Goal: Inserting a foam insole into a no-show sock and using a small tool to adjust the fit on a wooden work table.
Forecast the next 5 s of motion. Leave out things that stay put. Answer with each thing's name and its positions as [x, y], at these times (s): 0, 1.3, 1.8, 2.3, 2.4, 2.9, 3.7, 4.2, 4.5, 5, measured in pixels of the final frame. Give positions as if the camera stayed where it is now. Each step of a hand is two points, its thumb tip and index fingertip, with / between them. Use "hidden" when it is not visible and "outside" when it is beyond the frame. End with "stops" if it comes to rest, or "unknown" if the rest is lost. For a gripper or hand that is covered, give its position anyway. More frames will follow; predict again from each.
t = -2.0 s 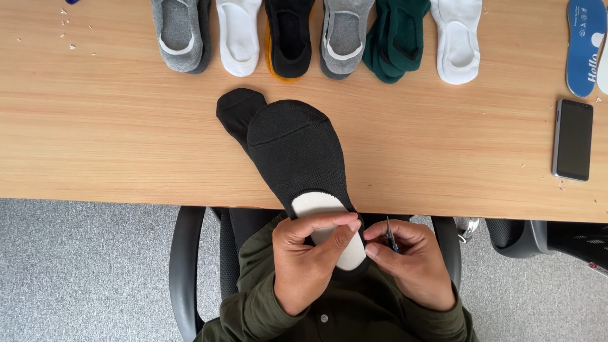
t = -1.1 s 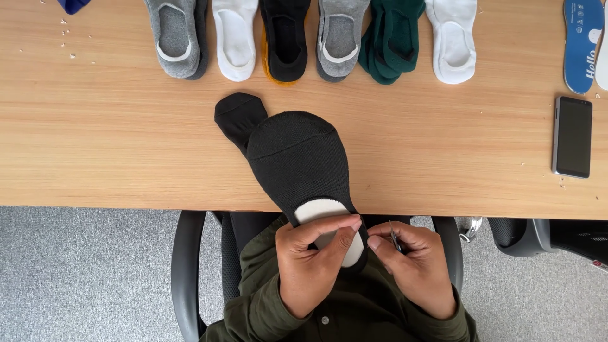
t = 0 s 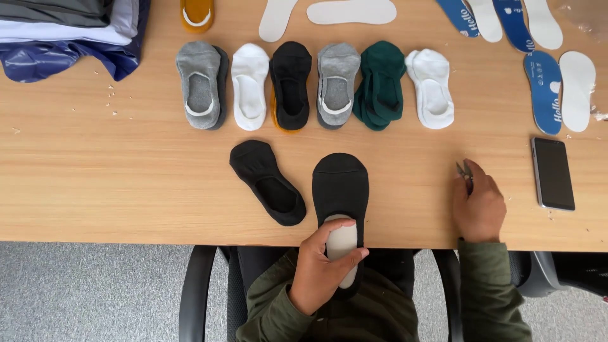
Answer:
black no-show sock with white insole: [340, 217] [329, 216] [328, 218] [326, 223] [325, 222] [317, 213] [324, 220] [322, 220] [332, 222] [333, 223]
left hand: [365, 250]/[355, 221] [375, 265]/[361, 225] [361, 263]/[361, 225] [356, 268]/[370, 248] [356, 260]/[367, 248] [354, 241]/[353, 238] [360, 250]/[358, 247] [360, 249]/[358, 248] [360, 252]/[359, 249] [361, 256]/[364, 256]
right hand: [460, 177]/[467, 160] [464, 172]/[460, 173] [377, 259]/[376, 248] [376, 260]/[376, 250] [372, 259]/[370, 252] [358, 260]/[359, 245] [369, 259]/[369, 252] [367, 258]/[366, 253] [370, 258]/[377, 250] [368, 261]/[371, 251]

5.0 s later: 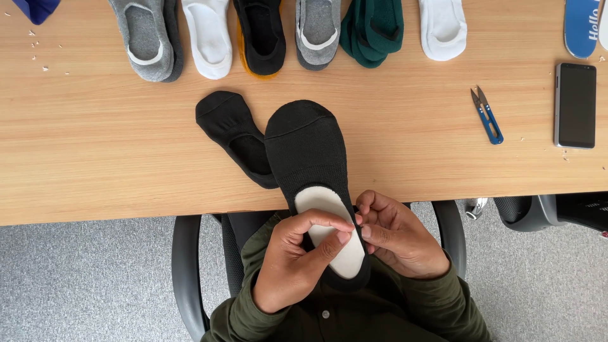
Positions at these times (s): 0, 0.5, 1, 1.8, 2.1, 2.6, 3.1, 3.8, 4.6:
black no-show sock with white insole: [317, 192] [310, 185] [318, 184] [309, 184] [305, 185] [303, 186] [305, 187] [315, 186] [306, 159]
blue thread snips: [487, 116] [487, 116] [490, 117] [437, 180] [376, 227] [366, 230] [368, 230] [396, 219] [368, 210]
left hand: [349, 233]/[352, 232] [344, 219]/[350, 219] [351, 223]/[356, 221] [346, 223]/[351, 222] [343, 224]/[348, 225] [341, 228]/[346, 227] [342, 231]/[349, 229] [352, 229]/[359, 226] [326, 186]/[326, 163]
right hand: [360, 229]/[363, 216] [360, 220]/[370, 214] [485, 116]/[519, 102] [450, 169]/[427, 157] [372, 238]/[357, 213] [366, 241]/[355, 219] [367, 239]/[357, 220] [374, 221]/[362, 225] [347, 216]/[346, 203]

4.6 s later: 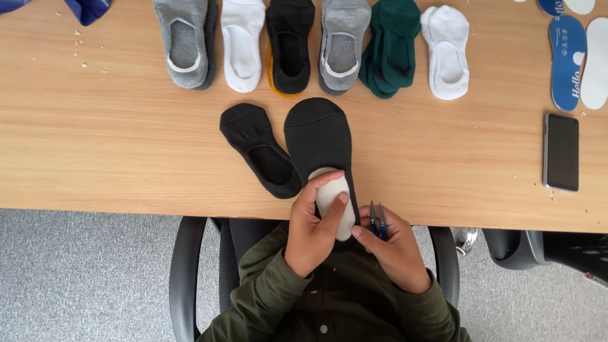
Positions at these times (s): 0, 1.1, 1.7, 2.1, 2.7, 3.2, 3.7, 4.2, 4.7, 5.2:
black no-show sock with white insole: [324, 171] [373, 187] [341, 174] [349, 170] [367, 167] [382, 144] [366, 164] [359, 171] [353, 187] [348, 188]
black no-show sock: [259, 150] [259, 150] [259, 150] [259, 150] [260, 150] [354, 176] [405, 163] [398, 167] [425, 149] [374, 157]
blue thread snips: [378, 223] [413, 171] [488, 138] [486, 139] [496, 151] stops
left hand: [342, 196]/[343, 175] [371, 236]/[372, 225] [334, 225]/[309, 182] [333, 213]/[323, 193] [288, 190]/[280, 187] [370, 246]/[371, 230] [357, 165]/[346, 155] [353, 157]/[328, 134] [344, 166]/[335, 128] [328, 161]/[330, 135]
right hand: [355, 229]/[354, 217] [389, 166]/[384, 154] [484, 145]/[497, 129] [481, 148]/[486, 130] [383, 173]/[376, 161] [357, 180]/[363, 152] [414, 160]/[407, 149] [403, 162]/[393, 147] [423, 160]/[416, 144] [368, 169]/[359, 162]

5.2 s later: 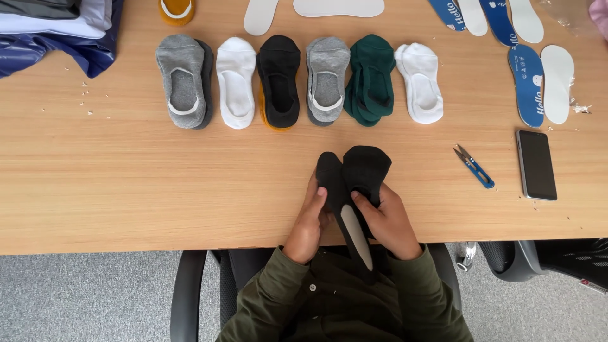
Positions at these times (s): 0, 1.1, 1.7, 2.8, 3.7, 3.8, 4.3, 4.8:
black no-show sock with white insole: [343, 211] [335, 242] [357, 222] [346, 235] [349, 275] [347, 276] [339, 290] [334, 295]
black no-show sock: [364, 181] [324, 167] [324, 170] [336, 178] [336, 198] [337, 202] [339, 219] [337, 232]
left hand: [322, 186]/[322, 162] [329, 214]/[323, 188] [321, 203]/[331, 192] [313, 218]/[319, 213] [324, 234]/[318, 224] [323, 240]/[318, 233] [323, 260]/[318, 251] [313, 261]/[306, 267]
right hand: [361, 191]/[352, 186] [348, 210]/[347, 204] [345, 236]/[356, 180] [334, 246]/[345, 207] [363, 217]/[358, 198] [358, 224]/[358, 207] [363, 248]/[361, 236] [358, 261]/[357, 258]

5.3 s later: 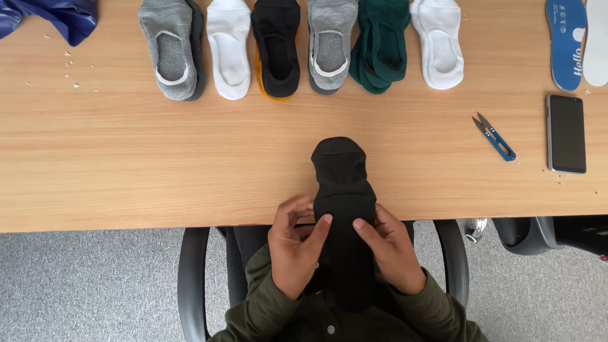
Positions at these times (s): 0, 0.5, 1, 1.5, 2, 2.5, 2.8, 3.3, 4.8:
black no-show sock with white insole: [350, 247] [360, 239] [354, 253] [357, 256] [339, 251] [327, 246] [330, 246] [345, 234] [312, 207]
black no-show sock: [342, 175] [358, 170] [331, 173] [339, 177] [331, 186] [319, 186] [325, 185] [346, 175] [286, 164]
left hand: [326, 219]/[311, 199] [331, 217]/[333, 214] [352, 193]/[355, 184] [358, 211]/[360, 205] [349, 223]/[331, 180] [324, 208]/[315, 179] [319, 209]/[311, 173] [318, 207]/[318, 200] [269, 152]/[270, 138]
right hand: [357, 221]/[346, 202] [371, 205]/[365, 186] [357, 213]/[351, 201] [360, 204]/[354, 191] [371, 194]/[369, 185] [358, 223]/[354, 222] [357, 229]/[355, 223] [360, 208]/[349, 196] [337, 238]/[332, 243]

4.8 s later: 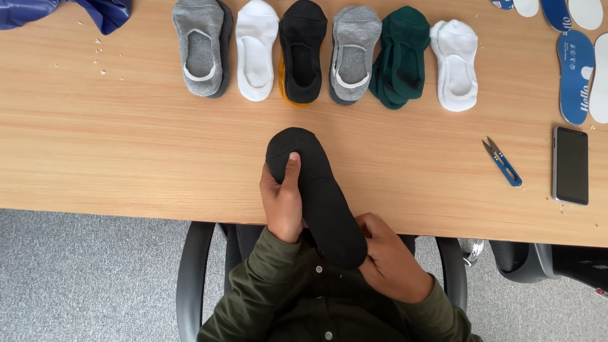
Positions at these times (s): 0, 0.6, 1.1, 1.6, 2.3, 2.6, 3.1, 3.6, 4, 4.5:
black no-show sock with white insole: [328, 214] [328, 202] [334, 188] [330, 184] [334, 184] [330, 186] [330, 185] [327, 187] [336, 199] [339, 207]
black no-show sock: [306, 169] [304, 166] [316, 156] [309, 149] [311, 148] [303, 150] [303, 149] [298, 153] [312, 161] [319, 164]
left hand: [292, 155]/[292, 143] [286, 151]/[283, 140] [329, 191]/[303, 154] [319, 180]/[289, 162] [324, 183]/[301, 180] [319, 186]/[295, 178] [320, 184]/[296, 176] [332, 202]/[308, 163] [332, 210]/[311, 168] [334, 205]/[324, 171]
right hand: [349, 246]/[343, 251] [337, 252]/[356, 248] [352, 223]/[348, 212] [355, 221]/[369, 216] [351, 243]/[344, 240] [354, 239]/[348, 237] [353, 228]/[347, 224] [372, 222]/[368, 213] [363, 213]/[368, 195] [358, 218]/[355, 198]

